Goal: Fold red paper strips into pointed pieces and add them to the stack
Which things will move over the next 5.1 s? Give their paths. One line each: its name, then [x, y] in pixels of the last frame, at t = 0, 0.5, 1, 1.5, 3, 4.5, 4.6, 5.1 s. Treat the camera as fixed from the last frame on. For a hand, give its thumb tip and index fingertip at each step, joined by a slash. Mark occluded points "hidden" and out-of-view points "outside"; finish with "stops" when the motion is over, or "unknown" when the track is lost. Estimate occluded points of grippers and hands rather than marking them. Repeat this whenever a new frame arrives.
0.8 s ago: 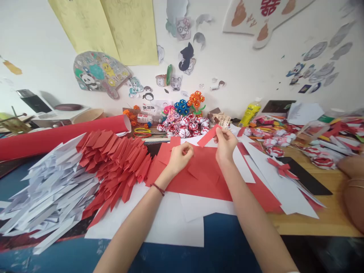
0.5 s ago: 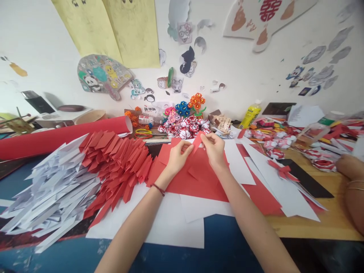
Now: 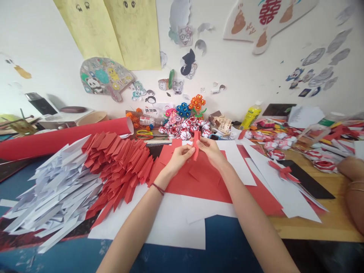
left hand: [197, 149]/[195, 155] [201, 154]/[199, 154] [188, 143]/[190, 152] [185, 144]/[185, 149] [188, 143]/[187, 146] [185, 142]/[185, 145] stops
right hand: [197, 141]/[191, 141] [194, 142]/[193, 141] [192, 145]/[191, 142] [192, 145]/[194, 154] [190, 147]/[187, 144] [190, 144]/[200, 151] [189, 143]/[198, 151] [190, 142]/[197, 151]

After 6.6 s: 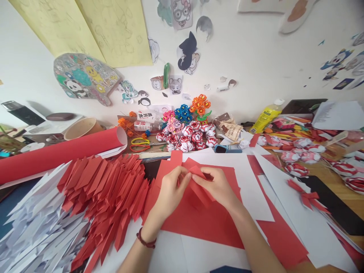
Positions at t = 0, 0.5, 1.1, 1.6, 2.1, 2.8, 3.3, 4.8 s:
red paper strip: [199, 184] [199, 167] [193, 163] [193, 163] [194, 163] [194, 165] [196, 166] [192, 176]
left hand: [189, 174]/[188, 179] [187, 173]/[183, 179] [189, 173]/[185, 184] [190, 173]/[184, 185] [189, 173]/[185, 185] [192, 177]/[180, 187] [192, 176]/[182, 186] [190, 193]/[192, 191]
right hand: [193, 175]/[205, 184] [204, 165]/[204, 165] [195, 173]/[198, 181] [195, 172]/[197, 182] [195, 173]/[196, 182] [195, 174]/[197, 181] [197, 172]/[203, 182] [201, 184]/[200, 184]

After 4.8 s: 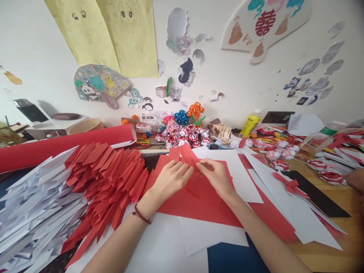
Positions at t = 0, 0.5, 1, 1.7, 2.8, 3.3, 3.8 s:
red paper strip: [189, 158] [192, 160] [193, 158] [194, 160] [196, 158] stops
left hand: [188, 171]/[190, 171] [188, 173]/[189, 174] [189, 168]/[189, 169] [191, 169]/[190, 169] [192, 168]/[188, 161] [194, 170]/[191, 177] [195, 170]/[192, 177]
right hand: [197, 163]/[197, 166] [196, 168]/[197, 172] [197, 168]/[197, 173] [195, 171]/[192, 171] [196, 169]/[194, 170] [195, 169]/[195, 170] [197, 168]/[197, 171]

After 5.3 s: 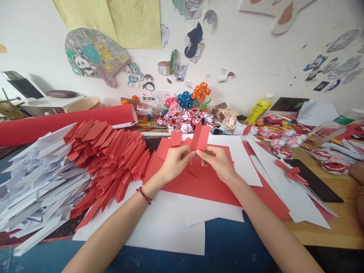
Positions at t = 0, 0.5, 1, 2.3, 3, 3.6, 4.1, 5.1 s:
red paper strip: [200, 140] [200, 146] [197, 156] [197, 164] [198, 164] [199, 165] [199, 165] [203, 148]
left hand: [196, 153]/[190, 162] [194, 152]/[191, 161] [193, 151]/[189, 159] [195, 151]/[191, 154] [195, 150]/[193, 153] [193, 151]/[188, 159] [193, 150]/[183, 162] [200, 155]/[195, 161]
right hand: [198, 151]/[196, 154] [196, 153]/[195, 158] [196, 153]/[200, 161] [193, 158]/[206, 164] [195, 157]/[201, 164] [194, 157]/[205, 165] [195, 156]/[197, 163] [200, 152]/[201, 153]

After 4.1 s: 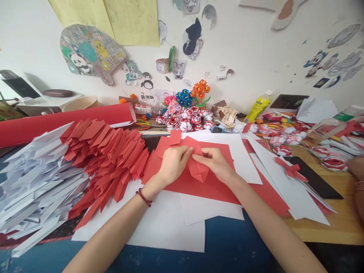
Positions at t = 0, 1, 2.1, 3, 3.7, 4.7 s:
red paper strip: [198, 164] [202, 147] [197, 138] [197, 137] [200, 140] [201, 141]
left hand: [192, 149]/[182, 161] [199, 153]/[194, 160] [186, 151]/[194, 149] [193, 148]/[192, 154] [194, 148]/[192, 154] [196, 149]/[191, 157]
right hand: [194, 154]/[197, 161] [199, 150]/[200, 152] [201, 146]/[200, 150] [198, 150]/[196, 152] [198, 151]/[195, 152] [198, 153]/[196, 155]

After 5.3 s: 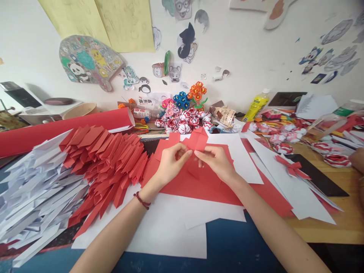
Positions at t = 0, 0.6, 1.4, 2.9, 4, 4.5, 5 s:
red paper strip: [197, 142] [198, 143] [198, 146] [191, 156] [192, 153] [190, 157] [191, 158]
left hand: [192, 151]/[189, 156] [192, 152]/[190, 157] [192, 154]/[188, 160] [183, 158]/[181, 157] [182, 158]/[186, 159] [186, 161]/[182, 164] [185, 162]/[183, 165]
right hand: [196, 153]/[195, 157] [195, 154]/[194, 156] [194, 154]/[193, 159] [197, 157]/[197, 158] [201, 157]/[196, 160] [200, 159]/[199, 164] [202, 160]/[198, 165]

